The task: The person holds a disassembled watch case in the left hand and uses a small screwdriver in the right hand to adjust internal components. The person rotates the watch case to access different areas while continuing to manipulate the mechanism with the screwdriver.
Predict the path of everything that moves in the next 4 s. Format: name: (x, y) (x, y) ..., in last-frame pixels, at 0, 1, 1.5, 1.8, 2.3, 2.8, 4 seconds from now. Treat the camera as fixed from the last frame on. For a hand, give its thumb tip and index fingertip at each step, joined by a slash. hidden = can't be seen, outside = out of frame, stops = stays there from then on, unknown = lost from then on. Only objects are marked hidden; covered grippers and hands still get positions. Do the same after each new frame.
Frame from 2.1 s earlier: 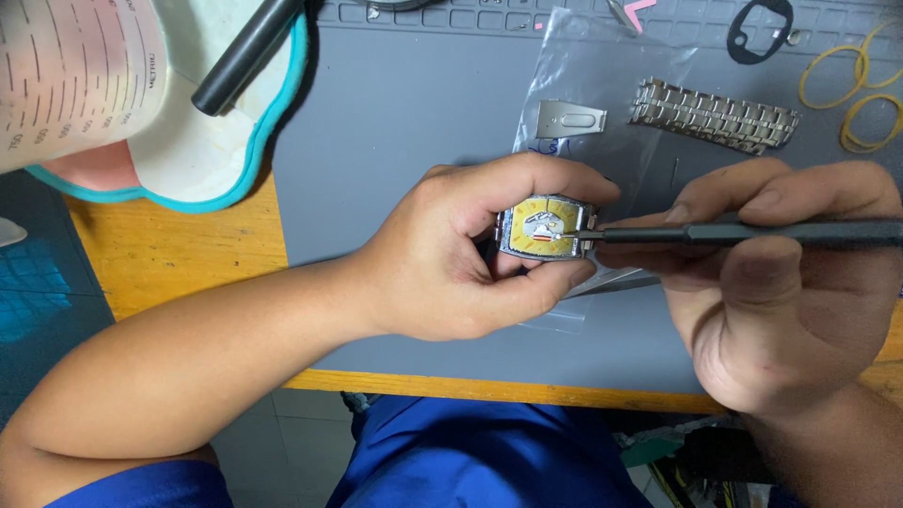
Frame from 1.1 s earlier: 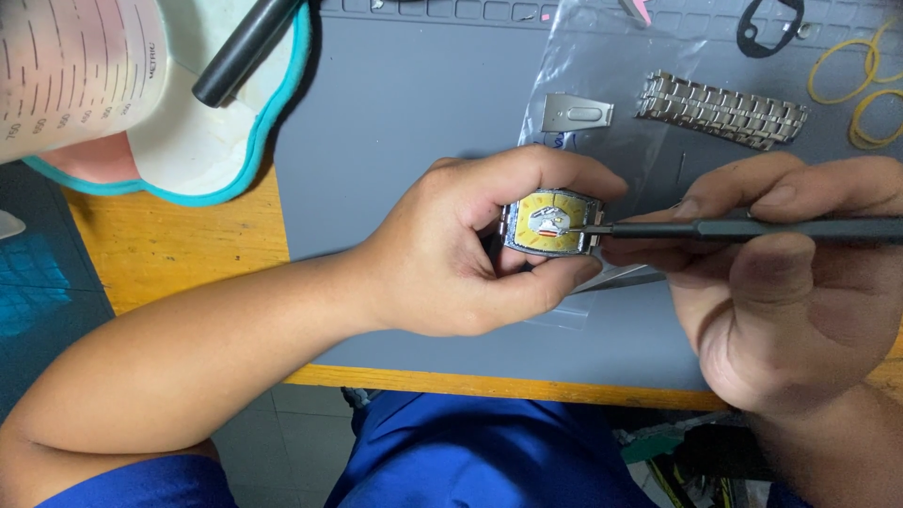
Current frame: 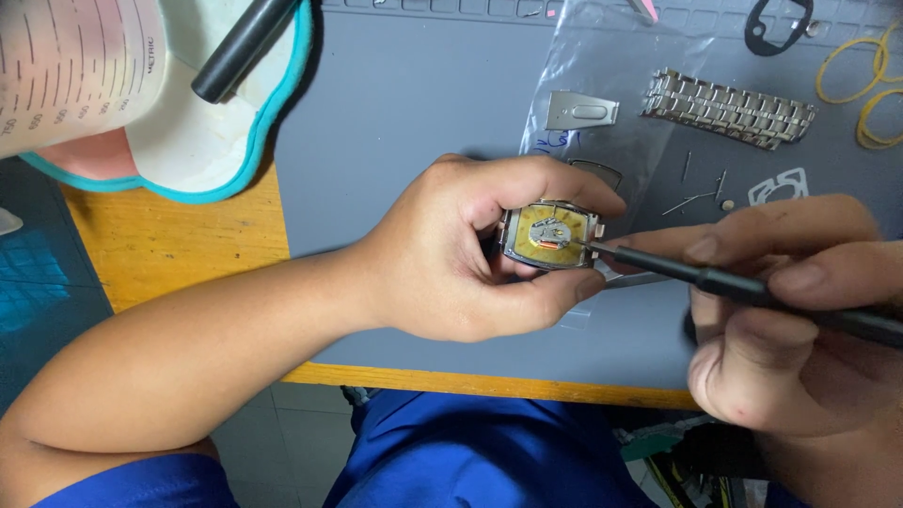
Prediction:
open watch case with yellow interior: (550, 234) (549, 235) (550, 235) (549, 236) (546, 251) stops
dark precision screwdriver: (755, 292) (747, 297) (750, 305) (750, 309) (758, 337) (758, 336) (748, 335)
left hand: (601, 281)/(611, 218) (603, 280)/(611, 221) (598, 281)/(614, 221) (600, 288)/(613, 220) (599, 307)/(614, 233) (595, 299)/(619, 232) (591, 302)/(614, 233)
right hand: (766, 303)/(799, 269) (755, 312)/(787, 271) (761, 328)/(771, 277) (757, 318)/(666, 289) (771, 357)/(793, 326) (782, 358)/(804, 316) (762, 357)/(795, 325)

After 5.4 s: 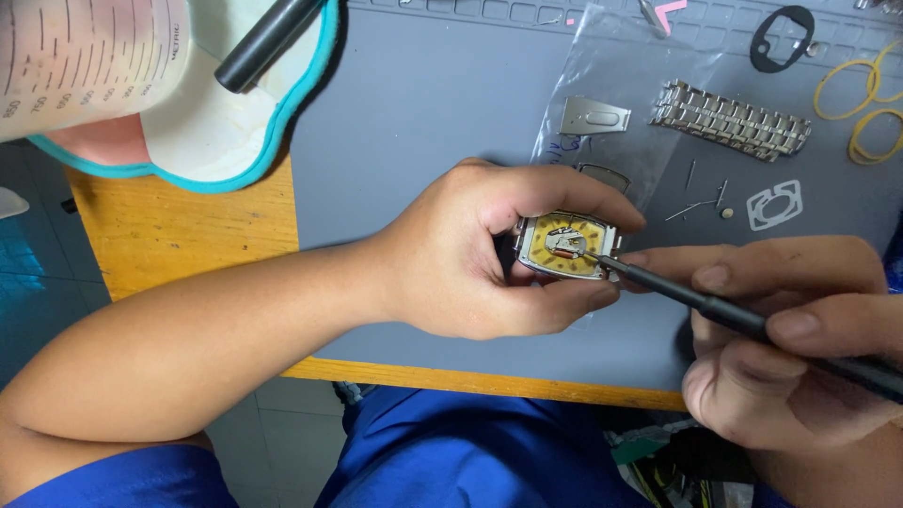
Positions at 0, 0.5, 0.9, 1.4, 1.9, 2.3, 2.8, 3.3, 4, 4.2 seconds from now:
right hand: (760, 343)/(804, 314) (758, 340)/(807, 315) (756, 347)/(795, 325) (760, 339)/(800, 325) (759, 350)/(793, 335) stops

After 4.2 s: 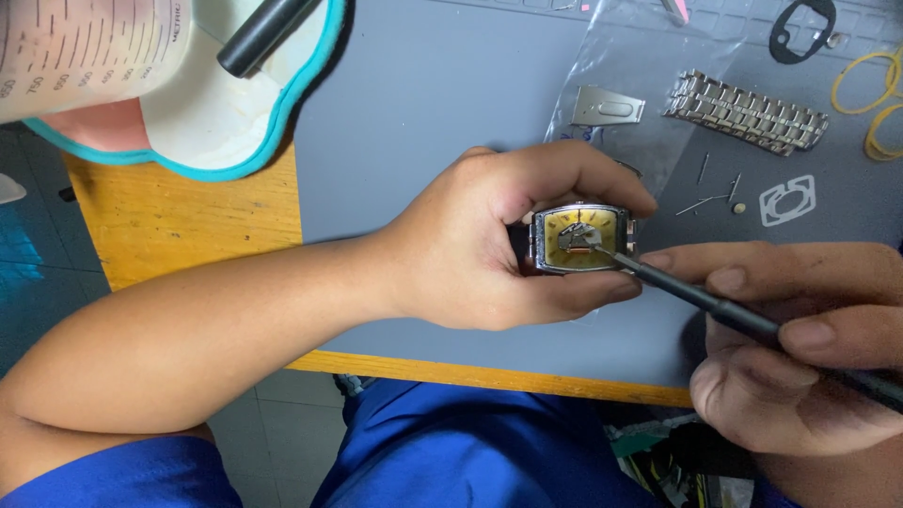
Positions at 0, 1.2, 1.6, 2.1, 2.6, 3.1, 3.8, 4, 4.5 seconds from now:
open watch case with yellow interior: (580, 237) (576, 241) (577, 241) (574, 241) (621, 225) (646, 197) (654, 184) stops
dark precision screwdriver: (765, 330) (759, 335) (760, 335) (760, 331) (830, 252) (845, 211) (835, 181) (832, 182) (830, 190)
left hand: (631, 291)/(641, 209) (629, 296)/(628, 209) (629, 296)/(628, 209) (627, 298)/(630, 206) (594, 255)/(664, 178) (642, 228)/(683, 168) (651, 204)/(687, 166) (656, 203)/(688, 157) (653, 204)/(684, 159)
right hand: (780, 352)/(812, 339) (778, 363)/(803, 341) (791, 367)/(806, 343) (801, 362)/(815, 342) (890, 265)/(863, 223) outside/(864, 178) outside/(856, 139) outside/(858, 148) (901, 164)/(853, 163)

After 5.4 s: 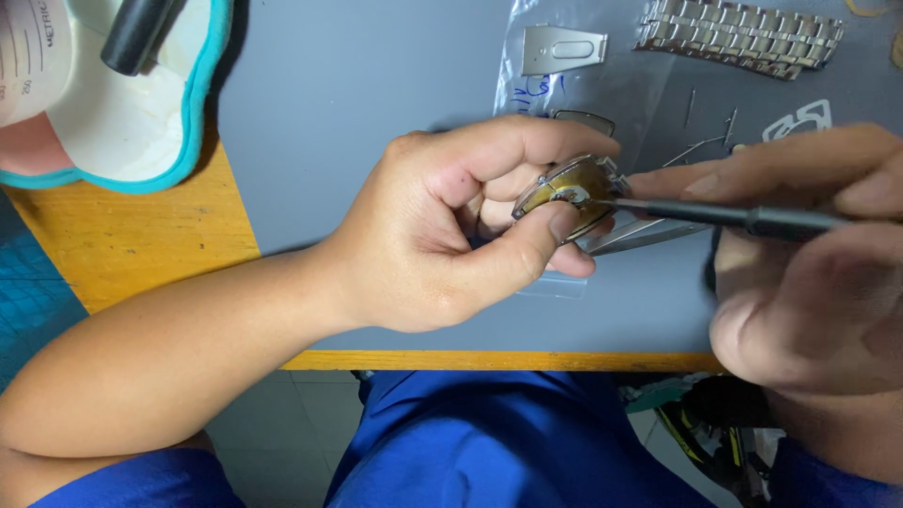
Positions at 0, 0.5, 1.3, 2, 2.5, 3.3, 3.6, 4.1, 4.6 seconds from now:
dark precision screwdriver: (797, 224) (783, 308) (771, 349) (768, 360) (765, 362) (761, 360) (762, 356) stops
right hand: (874, 249)/(818, 226) (744, 316)/(810, 298) (696, 351)/(776, 359) (697, 369)/(765, 370) (694, 370)/(762, 372) (699, 363)/(771, 369) (699, 365)/(779, 368) (705, 386)/(763, 374) (693, 369)/(759, 359)

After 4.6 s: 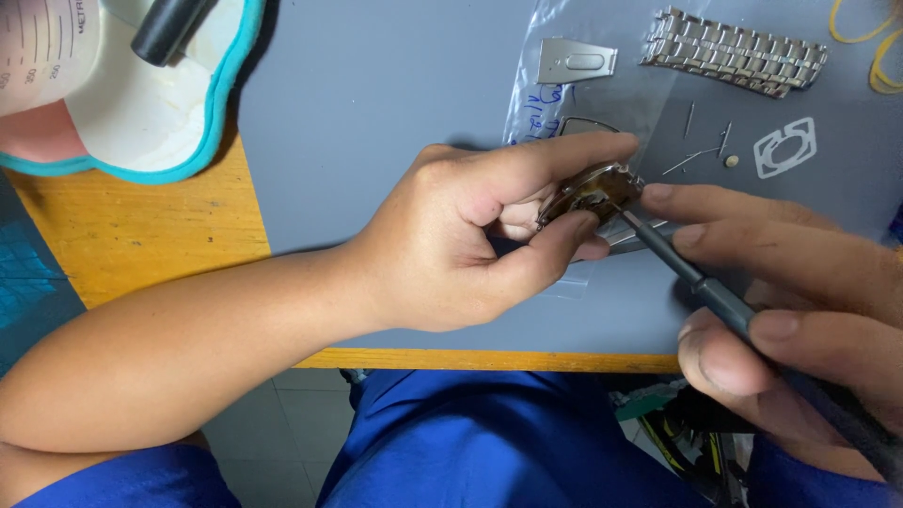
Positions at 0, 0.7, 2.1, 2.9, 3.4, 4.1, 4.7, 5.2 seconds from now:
open watch case with yellow interior: (593, 193) (572, 139) (643, 120) (670, 104) (666, 112) (658, 114) (649, 113) (652, 123)
dark precision screwdriver: (765, 341) outside hidden outside outside outside outside (854, 100)
left hand: (590, 222)/(623, 145) (586, 204)/(612, 70) (669, 179)/(721, 34) (689, 162)/(765, 47) (686, 167)/(752, 64) (678, 164)/(742, 71) (661, 165)/(736, 68) (657, 178)/(737, 78)
right hand: (702, 359)/(769, 346) outside unknown

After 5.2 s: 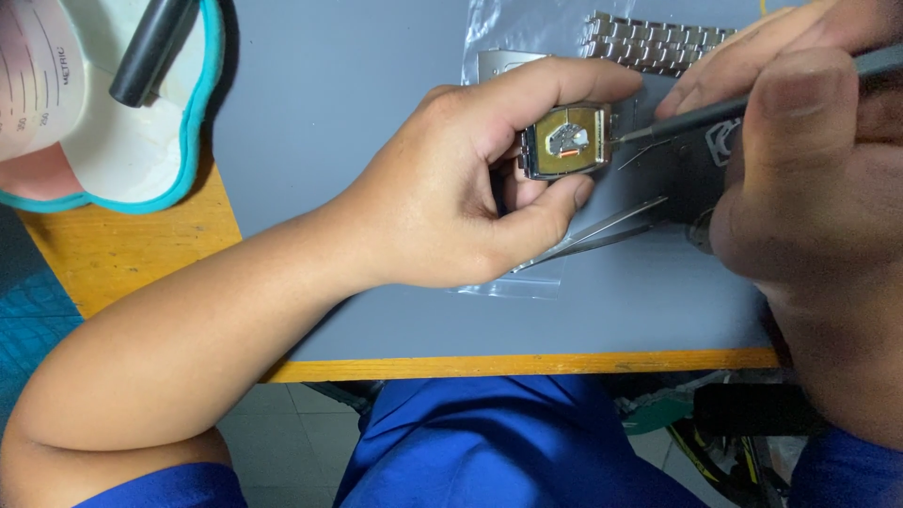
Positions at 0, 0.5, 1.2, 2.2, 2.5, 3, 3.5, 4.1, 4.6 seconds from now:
dark precision screwdriver: (736, 109) (761, 110) (788, 139) (752, 179) (747, 178) (742, 179) (738, 182) (738, 182) (738, 175)
left hand: (579, 188)/(631, 99) (578, 184)/(622, 104) (578, 189)/(627, 105) (578, 193)/(626, 115) (578, 193)/(626, 115) (577, 192)/(624, 122) (573, 193)/(624, 111) stops
right hand: (821, 29)/(750, 58) (840, 78)/(790, 77) (819, 131)/(777, 100) (710, 213)/(719, 139) (706, 220)/(706, 144) (708, 219)/(706, 136) (702, 213)/(710, 141) (704, 219)/(715, 142) (706, 204)/(715, 134)

